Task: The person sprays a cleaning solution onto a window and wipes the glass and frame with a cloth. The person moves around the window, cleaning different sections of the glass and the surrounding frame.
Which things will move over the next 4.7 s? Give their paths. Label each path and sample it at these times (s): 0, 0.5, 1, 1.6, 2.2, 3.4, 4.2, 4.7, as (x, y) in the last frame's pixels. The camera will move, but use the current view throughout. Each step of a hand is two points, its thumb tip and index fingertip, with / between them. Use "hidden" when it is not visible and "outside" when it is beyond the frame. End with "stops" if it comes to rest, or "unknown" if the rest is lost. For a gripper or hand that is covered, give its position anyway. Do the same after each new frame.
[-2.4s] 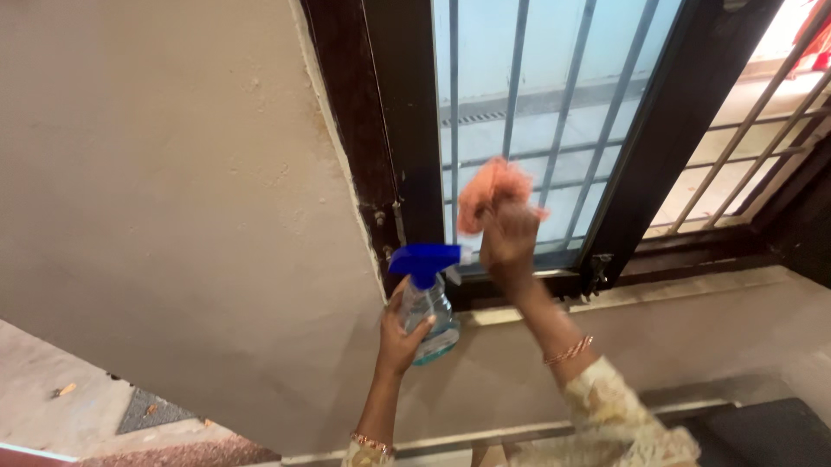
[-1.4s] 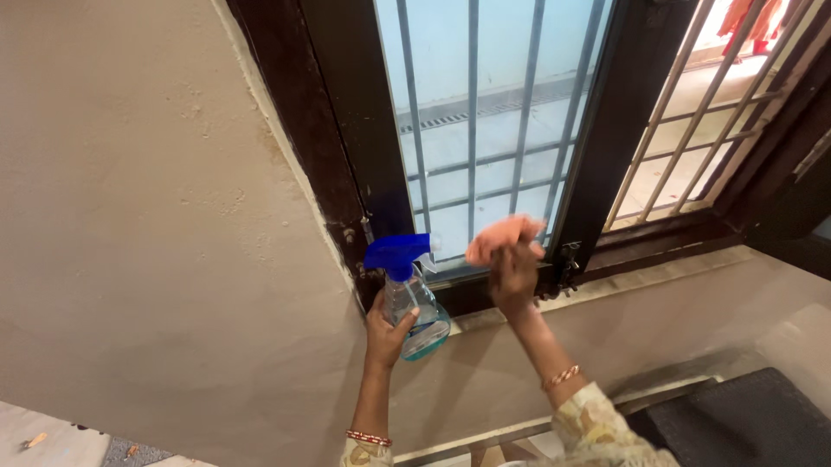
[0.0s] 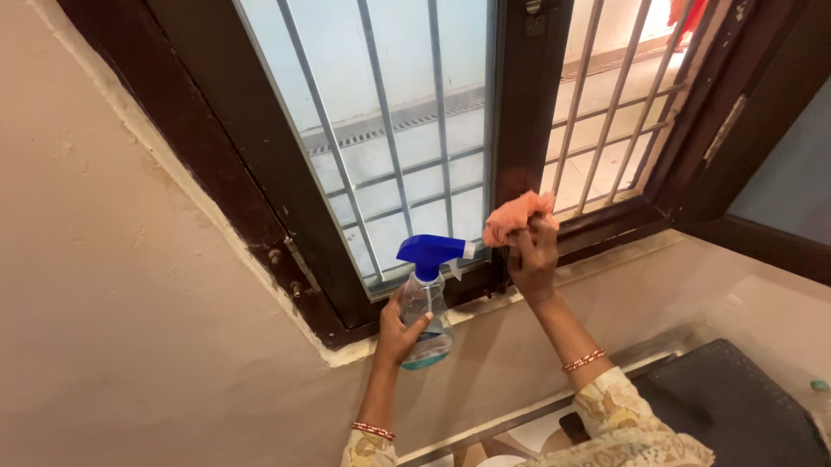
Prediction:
clear spray bottle with blue trigger head: (425, 304) (426, 299) (424, 303) (412, 306) (333, 364) (294, 373) (285, 376) (287, 378)
orange cleaning cloth: (518, 217) (523, 220) (533, 233) (476, 279) (390, 312) (371, 317) (316, 304) (326, 317)
left hand: (428, 316)/(416, 282) (432, 311)/(417, 281) (432, 310)/(421, 295) (416, 313)/(405, 293) (345, 372)/(329, 357) (307, 382)/(291, 369) (296, 383)/(280, 372) (299, 386)/(280, 374)
right hand: (518, 235)/(515, 223) (531, 242)/(528, 221) (533, 247)/(537, 233) (468, 294)/(469, 280) (391, 334)/(379, 325) (382, 330)/(367, 321) (324, 325)/(312, 312) (326, 339)/(310, 324)

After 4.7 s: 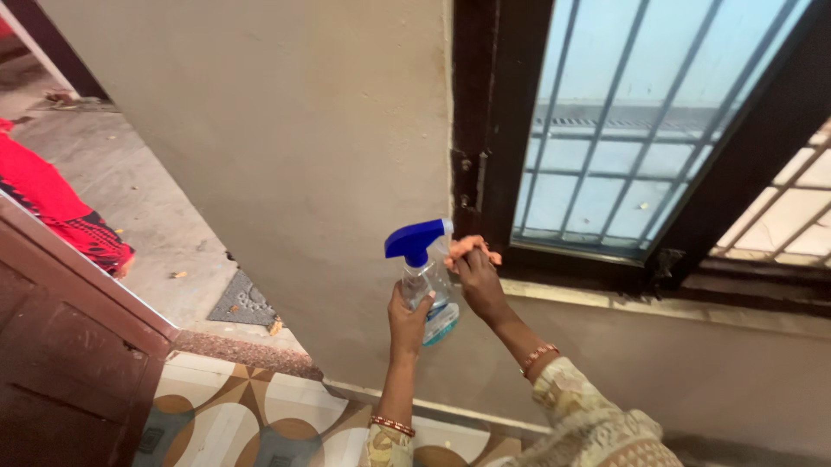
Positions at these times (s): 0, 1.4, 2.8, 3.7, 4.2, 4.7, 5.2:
clear spray bottle with blue trigger head: (426, 283) (468, 293) (489, 308) (502, 300) (449, 310) (444, 298) (479, 294)
orange cleaning cloth: (470, 250) (599, 281) (570, 291) (689, 256) (563, 247) (493, 263) (540, 292)
left hand: (433, 293)/(421, 278) (476, 306)/(466, 287) (497, 322)/(485, 302) (509, 314)/(498, 298) (459, 319)/(447, 305) (450, 309)/(440, 297) (485, 307)/(477, 289)
right hand: (462, 269)/(455, 250) (584, 302)/(600, 281) (574, 306)/(570, 291) (720, 266)/(734, 253) (547, 259)/(554, 245) (475, 282)/(466, 266) (531, 309)/(530, 300)

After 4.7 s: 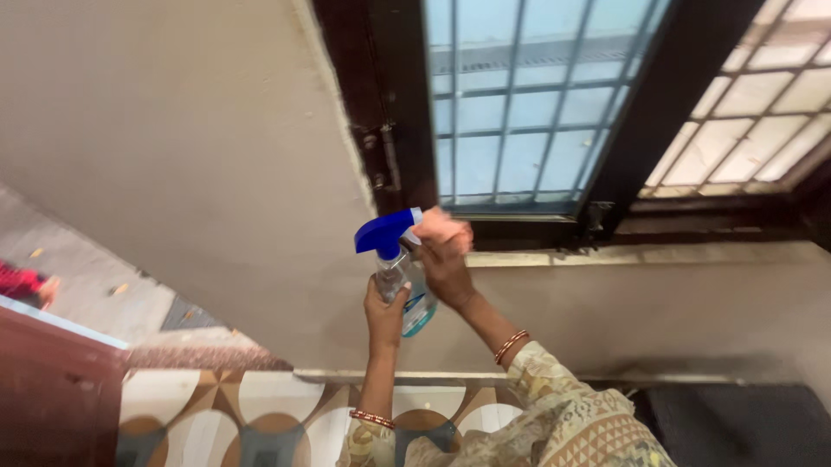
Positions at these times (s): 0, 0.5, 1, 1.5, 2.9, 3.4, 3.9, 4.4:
clear spray bottle with blue trigger head: (401, 275) (435, 265) (440, 270) (395, 292) (383, 251) (367, 197) (386, 209) (446, 171)
orange cleaning cloth: (444, 231) (494, 250) (525, 248) (440, 240) (448, 188) (419, 192) (430, 206) (471, 232)
left hand: (409, 285)/(397, 275) (443, 277)/(432, 260) (447, 280)/(436, 262) (407, 297)/(393, 285) (391, 261)/(376, 247) (374, 214)/(360, 197) (392, 223)/(378, 204) (454, 184)/(440, 152)
right hand: (430, 253)/(418, 239) (488, 269)/(485, 260) (512, 266)/(505, 253) (425, 258)/(416, 243) (443, 209)/(439, 192) (412, 209)/(404, 191) (436, 216)/(431, 203) (449, 248)/(450, 237)

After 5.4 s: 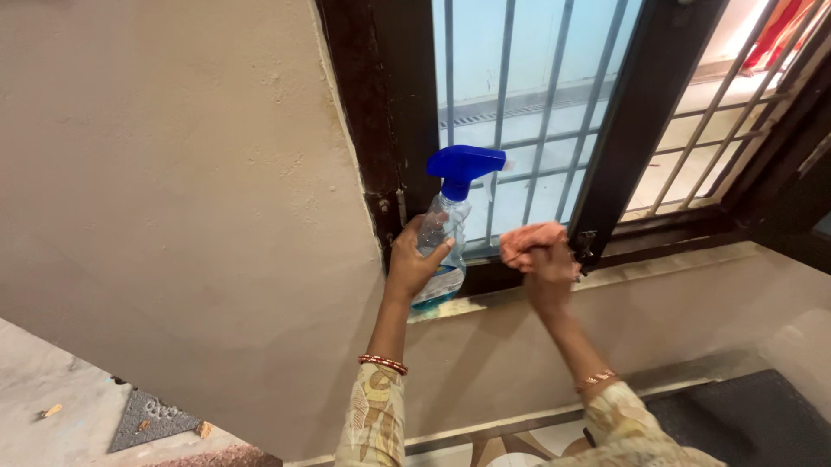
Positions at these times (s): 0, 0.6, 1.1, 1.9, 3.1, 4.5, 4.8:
clear spray bottle with blue trigger head: (444, 231) (432, 275) (435, 296) (447, 298) (477, 289) stops
orange cleaning cloth: (532, 244) (540, 220) (461, 263) (473, 267) (539, 298) (529, 285) (521, 295)
left hand: (451, 241)/(442, 218) (441, 278)/(426, 266) (447, 302)/(420, 282) (456, 309)/(435, 283) (481, 291)/(470, 275) stops
right hand: (532, 254)/(531, 244) (536, 232)/(549, 208) (457, 281)/(450, 267) (457, 295)/(454, 284) (542, 309)/(535, 292) (536, 299)/(530, 282) (525, 301)/(518, 288)

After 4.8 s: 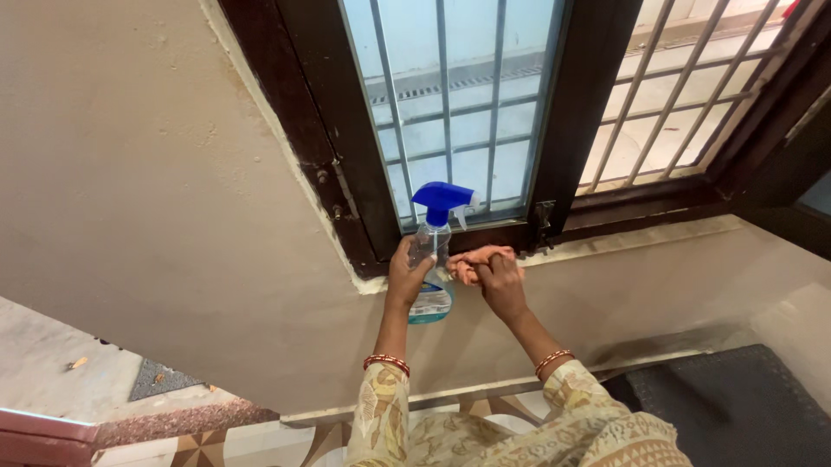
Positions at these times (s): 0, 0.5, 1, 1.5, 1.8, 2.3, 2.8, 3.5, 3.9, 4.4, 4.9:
clear spray bottle with blue trigger head: (432, 254) (435, 254) (432, 252) (379, 156) (380, 152) (384, 163) (385, 159) (386, 162) (385, 162) (383, 168) (498, 231)
orange cleaning cloth: (480, 262) (491, 235) (482, 259) (464, 242) (481, 170) (459, 230) (455, 231) (488, 226) (567, 115) (558, 161) (579, 193)
left hand: (434, 259)/(427, 241) (438, 259)/(428, 239) (434, 253)/(424, 240) (393, 149)/(369, 150) (389, 146)/(371, 149) (393, 154)/(376, 153) (396, 156)/(377, 153) (398, 158)/(376, 152) (397, 159)/(375, 154) (393, 161)/(374, 162) (500, 219)/(483, 211)
right hand: (485, 268)/(477, 255) (498, 247)/(488, 228) (488, 266)/(478, 251) (470, 258)/(455, 241) (494, 192)/(485, 173) (463, 233)/(455, 225) (457, 242)/(445, 228) (492, 234)/(486, 209) (557, 133)/(558, 112) (559, 178)/(562, 153) (584, 207)/(588, 180)

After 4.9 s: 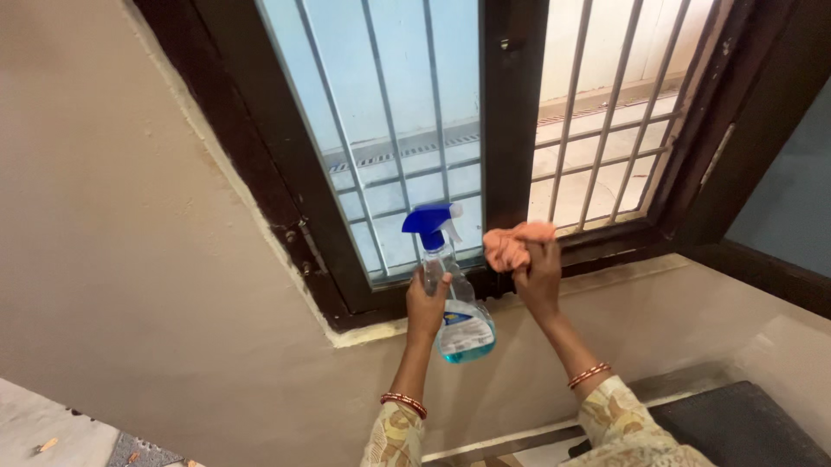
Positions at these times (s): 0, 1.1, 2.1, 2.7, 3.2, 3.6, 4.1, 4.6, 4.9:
clear spray bottle with blue trigger head: (448, 284) (460, 298) outside outside (300, 459) (300, 449) (306, 434) (319, 428) (308, 430)
orange cleaning cloth: (515, 245) (522, 255) (346, 431) (330, 263) (316, 246) (337, 293) (329, 280) (307, 257) (299, 331)
dark-framed window shutter with blue glass: (396, 143) (375, 153) (285, 251) (213, 263) (161, 269) (130, 256) (119, 270) (148, 271) (147, 270)
left hand: (448, 273)/(434, 266) (471, 294)/(442, 273) outside/(287, 437) outside/(221, 461) (305, 448)/(268, 444) (300, 442)/(275, 440) (306, 429)/(262, 429) (322, 427)/(265, 432) (315, 426)/(260, 431)
right hand: (522, 257)/(521, 233) (526, 258)/(517, 254) (358, 447)/(338, 409) (352, 280)/(346, 259) (328, 267)/(331, 241) (339, 304)/(332, 282) (332, 293)/(325, 274) (307, 266)/(306, 249) (306, 353)/(294, 335)

